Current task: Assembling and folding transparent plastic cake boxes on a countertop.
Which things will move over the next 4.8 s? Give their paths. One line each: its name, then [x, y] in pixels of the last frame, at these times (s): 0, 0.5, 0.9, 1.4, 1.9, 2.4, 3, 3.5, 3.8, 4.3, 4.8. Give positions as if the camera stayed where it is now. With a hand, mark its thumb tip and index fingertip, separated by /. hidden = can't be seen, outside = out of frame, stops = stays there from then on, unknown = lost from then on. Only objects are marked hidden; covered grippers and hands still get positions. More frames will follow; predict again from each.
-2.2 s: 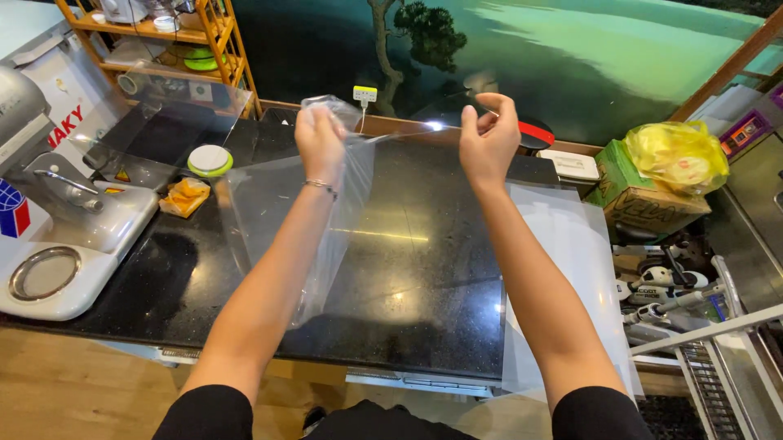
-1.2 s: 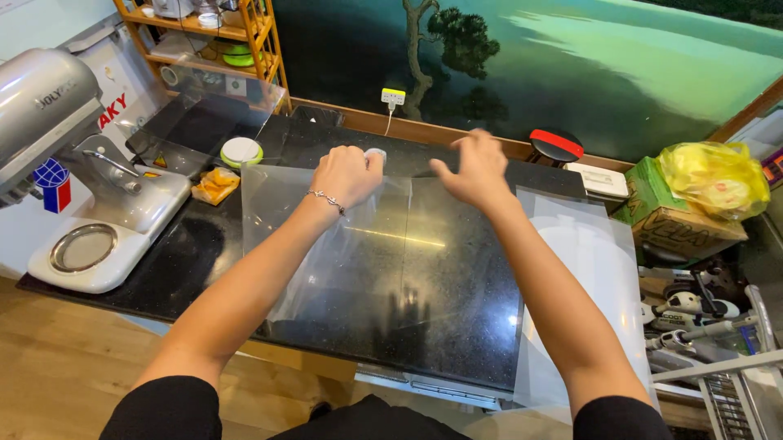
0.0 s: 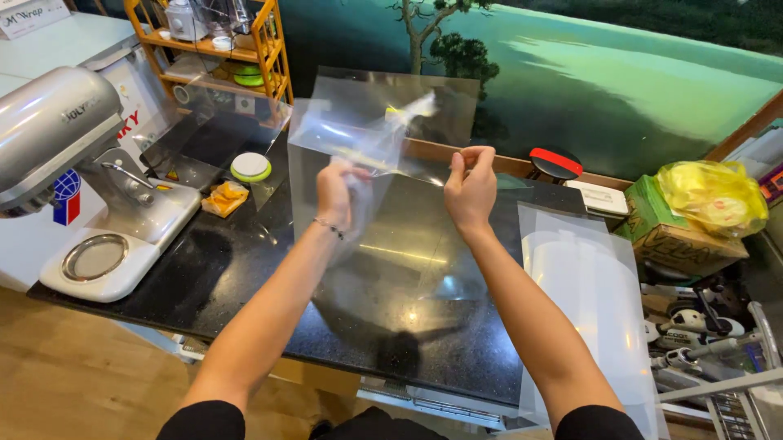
clear plastic box sheet: [398, 189] [434, 194] [456, 189] [444, 186] [436, 201] [414, 169] [420, 187] [418, 160] [444, 151] [500, 138] [467, 236]
thin translucent protective film: [352, 165] [326, 176] [333, 177] [306, 168] [341, 187] [334, 115] [356, 129] [300, 149] [263, 164] [252, 306] [271, 318]
left hand: [350, 165]/[358, 168] [274, 148]/[281, 163] [297, 193]/[301, 184] [229, 169]/[240, 171] [344, 185]/[339, 194] [307, 118]/[315, 130] [327, 104]/[342, 106] [261, 124]/[256, 141] [233, 175]/[220, 180] [247, 296]/[237, 295] [279, 323]/[263, 326]
right hand: [456, 153]/[465, 154] [538, 131]/[547, 134] [568, 134]/[576, 139] [614, 150]/[621, 153] [589, 164]/[596, 167] [530, 160]/[558, 153] [449, 124]/[484, 112] [485, 110]/[523, 99] [527, 98]/[567, 88] [625, 73]/[617, 72] [407, 193]/[407, 158]

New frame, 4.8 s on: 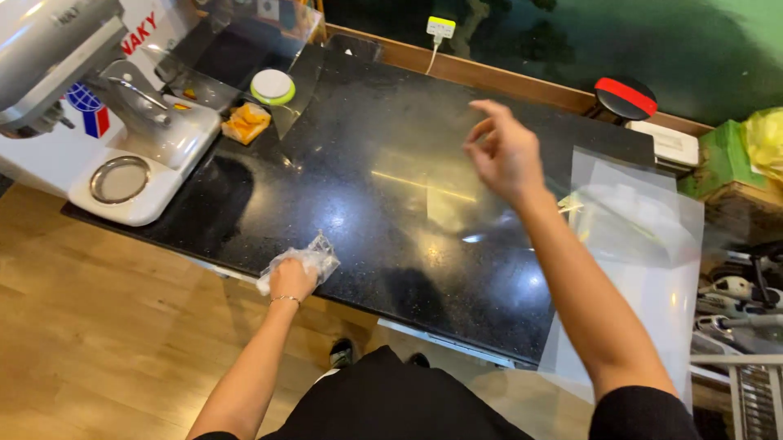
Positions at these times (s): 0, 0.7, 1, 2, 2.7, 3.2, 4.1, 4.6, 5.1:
clear plastic box sheet: [538, 208] [533, 203] [545, 188] [545, 188] [545, 188] [509, 177] [533, 197] [523, 202] [498, 202]
thin translucent protective film: [306, 263] [321, 264] [408, 224] [457, 164] [504, 133] outside hidden hidden hidden
left hand: [313, 268]/[298, 269] [322, 254]/[325, 260] [411, 203]/[413, 208] [476, 173]/[462, 127] [459, 174]/[436, 133] [488, 201]/[466, 159] [458, 167]/[441, 127] [519, 195]/[511, 179] [535, 211]/[526, 175]
right hand: [467, 147]/[473, 104] [441, 161]/[452, 147] [432, 217]/[440, 161] [473, 151]/[453, 128] [502, 102]/[492, 141] outside [741, 115]/[740, 124] [656, 169]/[692, 156] [609, 186]/[622, 178]

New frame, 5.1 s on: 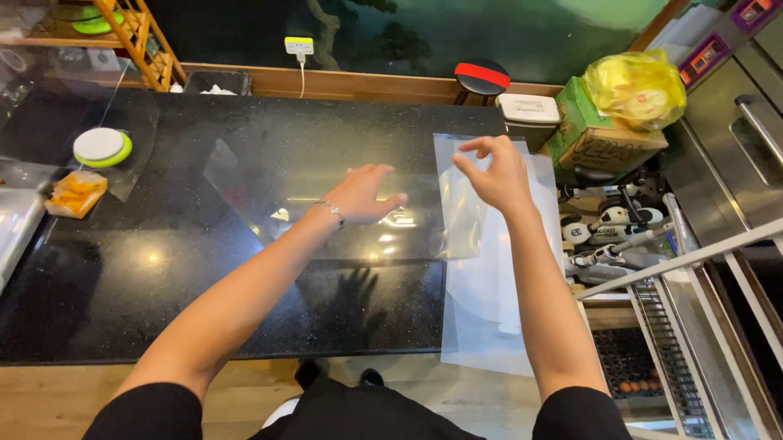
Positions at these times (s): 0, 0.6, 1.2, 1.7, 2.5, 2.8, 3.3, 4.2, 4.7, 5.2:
clear plastic box sheet: [355, 202] [350, 245] [369, 196] [345, 177] [345, 182] [350, 183] [343, 186] [340, 188] [343, 190] [346, 198]
left hand: [403, 199]/[390, 166] [410, 202]/[412, 198] [406, 109]/[410, 112] [367, 100]/[376, 94] [355, 93]/[368, 93] [349, 92]/[365, 95] [339, 95]/[357, 94] [356, 138]/[360, 125] [344, 144]/[348, 136] [344, 151]/[345, 146]
right hand: [456, 160]/[466, 150] [419, 193]/[430, 178] [403, 100]/[398, 76] [372, 76]/[369, 49] [362, 93]/[368, 84] [353, 101]/[362, 99] [349, 102]/[354, 103] [367, 138]/[366, 139] [357, 146]/[370, 149] [360, 147]/[367, 149]

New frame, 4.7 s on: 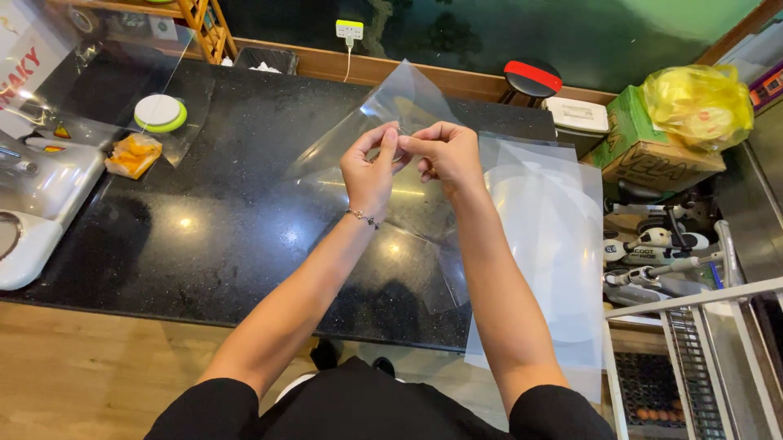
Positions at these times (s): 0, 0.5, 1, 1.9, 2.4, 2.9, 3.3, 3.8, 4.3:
clear plastic box sheet: [385, 177] [387, 185] [392, 207] [357, 172] [377, 170] [375, 172] [366, 166] [367, 175] [369, 178]
left hand: [391, 132]/[396, 125] [390, 139]/[391, 135] [343, 127]/[344, 130] [351, 211]/[335, 197] [375, 206]/[389, 200] [420, 220]/[423, 209] [419, 215]/[426, 207] [419, 215]/[432, 210] [398, 224]/[405, 204]
right hand: [404, 135]/[416, 140] [406, 137]/[413, 140] [512, 167]/[545, 168] [457, 227]/[462, 209] [535, 211]/[532, 203] [430, 222]/[434, 210] [420, 216]/[426, 205] [423, 216]/[425, 210] [412, 235]/[408, 210]

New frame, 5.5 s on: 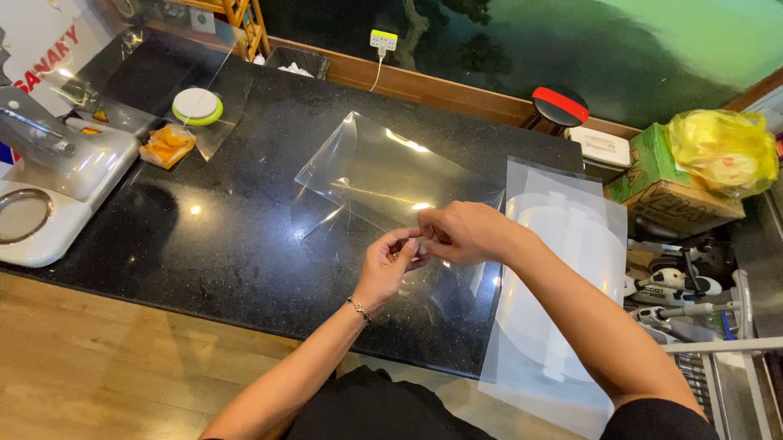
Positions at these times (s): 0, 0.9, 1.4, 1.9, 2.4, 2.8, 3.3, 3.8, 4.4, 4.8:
clear plastic box sheet: [398, 196] [418, 199] [383, 135] [375, 175] [392, 186] [400, 187] stops
left hand: [412, 242]/[421, 233] [440, 231]/[442, 227] [273, 188]/[343, 170] [383, 194]/[392, 180] [425, 228]/[428, 217] [438, 233]/[442, 226] [445, 232]/[449, 226] [442, 231]/[451, 224] [438, 240]/[441, 215] [433, 242]/[439, 242]
right hand: [428, 248]/[435, 236] [339, 154]/[339, 155] [515, 161]/[519, 157] [436, 273]/[461, 257] [489, 248]/[498, 236] [468, 237]/[476, 220] [454, 236]/[458, 222] [452, 236]/[455, 227] [445, 236]/[445, 219] [442, 244]/[448, 231]

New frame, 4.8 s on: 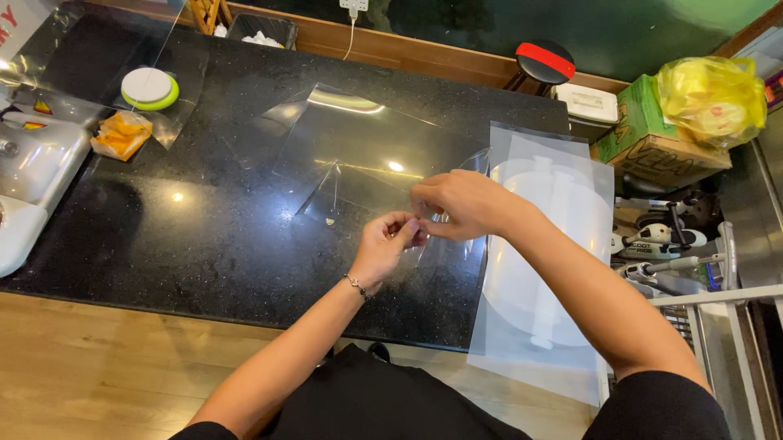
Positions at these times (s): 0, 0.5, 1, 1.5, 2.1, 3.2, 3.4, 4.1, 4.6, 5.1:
clear plastic box sheet: [373, 165] [372, 162] [380, 157] [374, 169] [379, 174] [414, 188] stops
left hand: [415, 222]/[421, 221] [410, 219]/[415, 218] [411, 220]/[414, 218] [317, 205]/[349, 215] [238, 146]/[234, 140] [344, 194]/[349, 184] [348, 196]/[354, 187] [348, 201]/[358, 187] [349, 207]/[360, 193] [347, 219]/[367, 196]
right hand: [423, 226]/[428, 213] [421, 223]/[431, 207] [422, 219]/[432, 205] [365, 288]/[367, 295] [344, 184]/[336, 172] [355, 189]/[352, 179] [356, 187]/[350, 181] [358, 188]/[352, 183] [362, 193]/[357, 187] [368, 199]/[361, 188]

